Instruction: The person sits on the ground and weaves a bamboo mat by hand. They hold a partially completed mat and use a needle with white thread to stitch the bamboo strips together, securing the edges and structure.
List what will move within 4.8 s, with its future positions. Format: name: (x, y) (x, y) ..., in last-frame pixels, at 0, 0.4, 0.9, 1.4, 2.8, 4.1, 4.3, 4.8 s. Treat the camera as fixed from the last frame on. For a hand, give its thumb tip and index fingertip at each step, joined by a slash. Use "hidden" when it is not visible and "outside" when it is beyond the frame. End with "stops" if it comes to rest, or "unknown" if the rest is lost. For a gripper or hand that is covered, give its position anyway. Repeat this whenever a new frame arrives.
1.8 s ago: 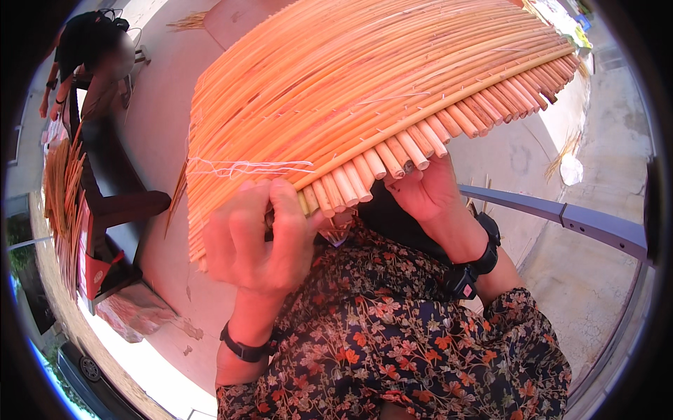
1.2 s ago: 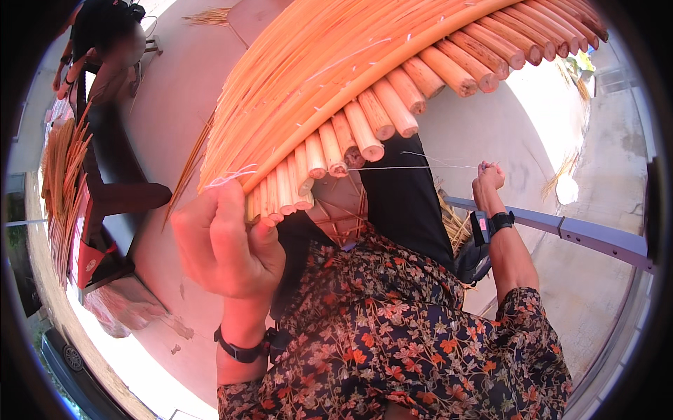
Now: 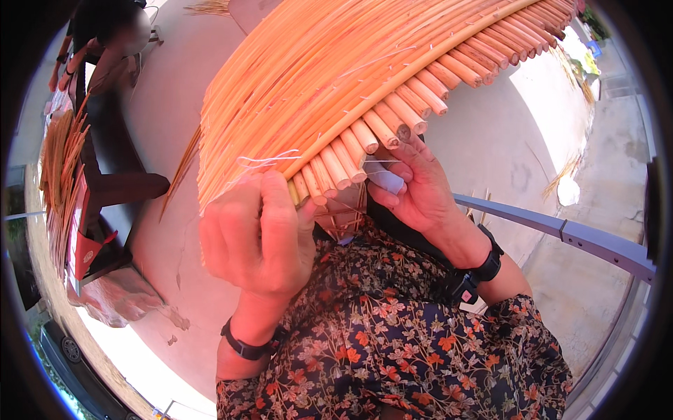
woven bamboo mat: (342, 63) (349, 60) (356, 76) (355, 86) outside outside outside outside
sewing needle: hidden hidden hidden hidden (409, 131) (124, 121) (155, 98) (173, 111)
white thread: (268, 160) (419, 153) (321, 160) hidden (307, 84) (422, 95) (420, 98) (252, 106)
left hand: (314, 189)/(273, 169) (320, 188)/(280, 167) (342, 193)/(310, 176) (349, 193)/(319, 179) (172, 84)/(138, 77) (88, 146)/(77, 157) (103, 131)/(84, 142) (99, 121)/(81, 130)
right hand: (399, 133)/(398, 140) (471, 142)/(472, 146) (362, 166)/(352, 159) (412, 131)/(403, 128) (412, 116)/(406, 117) (168, 121)/(175, 117) (184, 116)/(212, 118) (230, 128)/(212, 106)

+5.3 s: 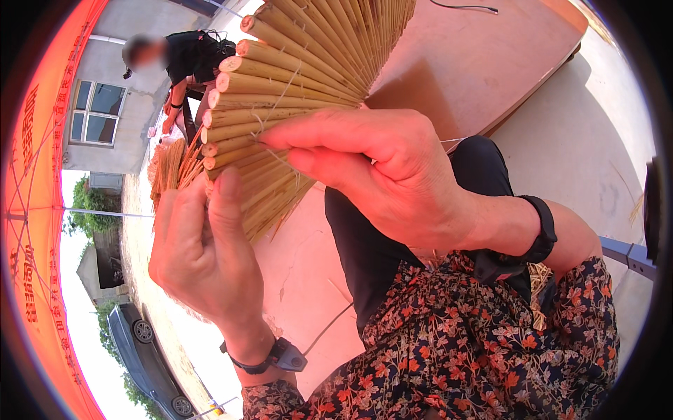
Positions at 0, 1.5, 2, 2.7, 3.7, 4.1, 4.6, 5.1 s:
woven bamboo mat: (310, 73) (458, 140) (437, 166) (427, 174) (433, 181) (440, 175) (439, 171) (435, 164)
sewing needle: (279, 160) hidden hidden hidden hidden hidden (424, 255) (428, 245)
left hand: (227, 172)/(217, 176) (375, 270)/(346, 245) (394, 288)/(370, 254) (390, 292)/(372, 259) (398, 281)/(378, 252) (403, 283)/(389, 258) (405, 282)/(393, 260) (419, 271)/(411, 253)
right hand: (303, 161)/(280, 144) (431, 259)/(421, 251) (451, 271)/(440, 236) (456, 282)/(433, 261) (453, 292)/(439, 259) (450, 273)/(440, 254) (472, 248)/(449, 255) (485, 239)/(460, 226)

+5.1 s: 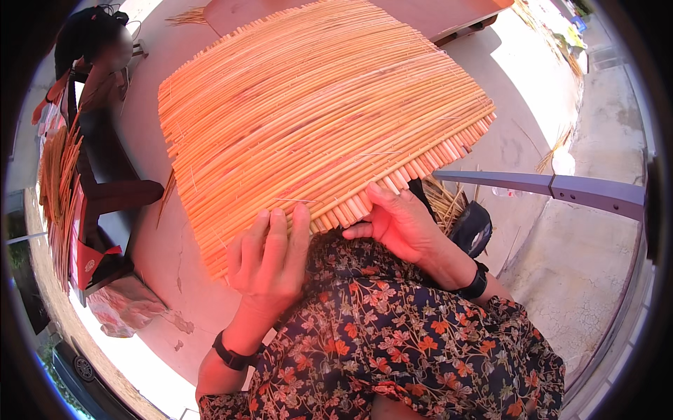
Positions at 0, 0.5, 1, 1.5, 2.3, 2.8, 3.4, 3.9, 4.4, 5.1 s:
woven bamboo mat: (316, 115) (325, 77) (333, 64) (334, 66) (320, 77) (327, 87) (327, 87) (331, 87) (322, 92) (322, 92)
sewing needle: (313, 202) (308, 174) (304, 146) (299, 119) (309, 90) (314, 74) (316, 87) (323, 95) (331, 104) hidden
white thread: hidden hidden hidden (305, 144) (324, 93) (198, 87) (265, 95) (245, 115) (227, 132) (170, 171)
left hand: (307, 231)/(295, 212) (299, 186)/(291, 163) (316, 173)/(314, 165) (276, 122)/(274, 126) (316, 134)/(314, 138) (87, 38)/(94, 39) (305, 141)/(298, 141) (304, 111)/(302, 121) (152, 81)/(152, 93) (85, 135)/(100, 127)
right hand: (377, 189)/(347, 178) (380, 206)/(378, 170) (317, 133)/(316, 127) (317, 120)/(311, 127) unknown

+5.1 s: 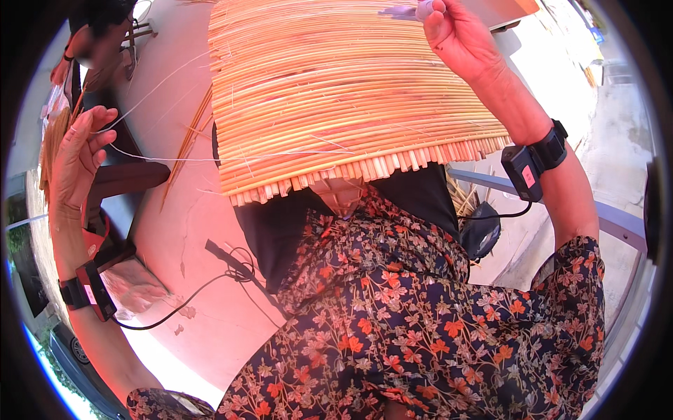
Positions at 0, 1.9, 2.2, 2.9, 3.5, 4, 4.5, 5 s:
woven bamboo mat: (347, 79) (341, 93) (343, 93) (340, 93) (341, 73) (361, 35) outside outside
white thread: (179, 157) (290, 126) (293, 127) (281, 132) (281, 130) (384, 0) outside (71, 52)
left hand: (84, 115)/(102, 106) (316, 167)/(324, 168) (319, 169)/(322, 165) (319, 169)/(324, 168) (331, 199)/(328, 179) (293, 59)/(279, 25) unknown
right hand: outside (394, 158)/(373, 156) (388, 154)/(395, 158) (368, 159)/(370, 147) (370, 151)/(374, 148) outside/(362, 15) unknown

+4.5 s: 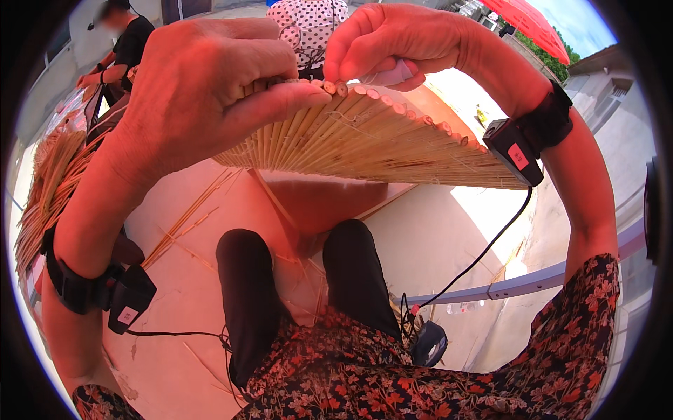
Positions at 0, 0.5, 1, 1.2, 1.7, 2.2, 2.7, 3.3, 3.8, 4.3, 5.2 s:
woven bamboo mat: (352, 142) (336, 155) (328, 181) (331, 190) (343, 208) (350, 225) (356, 235) (355, 238) (354, 258) (337, 305) (362, 271)
white thread: (291, 154) (193, 132) (97, 118) (92, 122) (81, 132) (90, 132) (93, 135) (88, 158) (84, 172) (83, 198) hidden
left hand: (292, 87)/(281, 71) (295, 91)/(268, 79) (295, 126)/(264, 105) (293, 130)/(259, 109) (293, 161)/(253, 125) (304, 194)/(263, 137) (313, 203)/(268, 142) (302, 212)/(264, 148) (316, 247)/(271, 168) (280, 304)/(253, 234) (314, 242)/(291, 179)
right hand: (345, 75)/(330, 88) (336, 86)/(322, 89) (340, 111)/(340, 112) (342, 112)/(327, 117) (352, 117)/(323, 133) (348, 143)/(321, 156) (347, 159)/(348, 159) (359, 162)/(348, 165) (354, 183)/(354, 187) (348, 264)/(335, 264) (377, 197)/(371, 198)

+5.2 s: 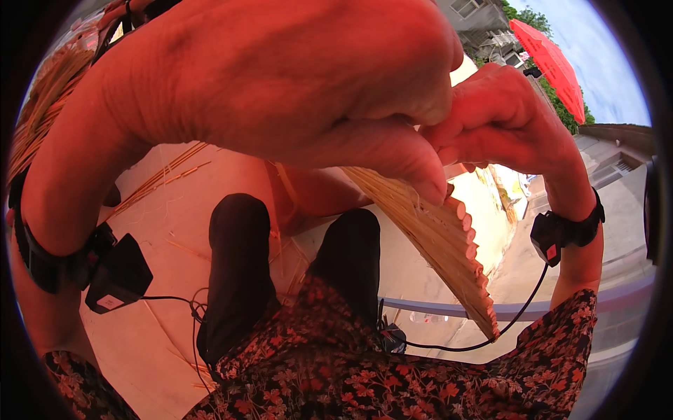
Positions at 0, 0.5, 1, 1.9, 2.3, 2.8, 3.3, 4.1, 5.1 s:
woven bamboo mat: (431, 226) (433, 208) (438, 200) (443, 210) (444, 243) (439, 237) (447, 232) (447, 189) (383, 156)
left hand: (374, 187)/(372, 107) (390, 175)/(383, 102) (410, 172)/(401, 106) (407, 170)/(387, 106) (400, 180)/(379, 117) (414, 182)/(392, 121) (427, 180)/(404, 122) (444, 122)/(391, 65) (338, 197)/(321, 171)
right hand: (446, 156)/(438, 155) (456, 141)/(446, 140) (467, 142)/(454, 137) (470, 151)/(456, 154) (463, 172)/(447, 173) (459, 171)/(444, 175) (465, 172)/(456, 175) (466, 135)/(429, 93) (421, 186)/(402, 170)

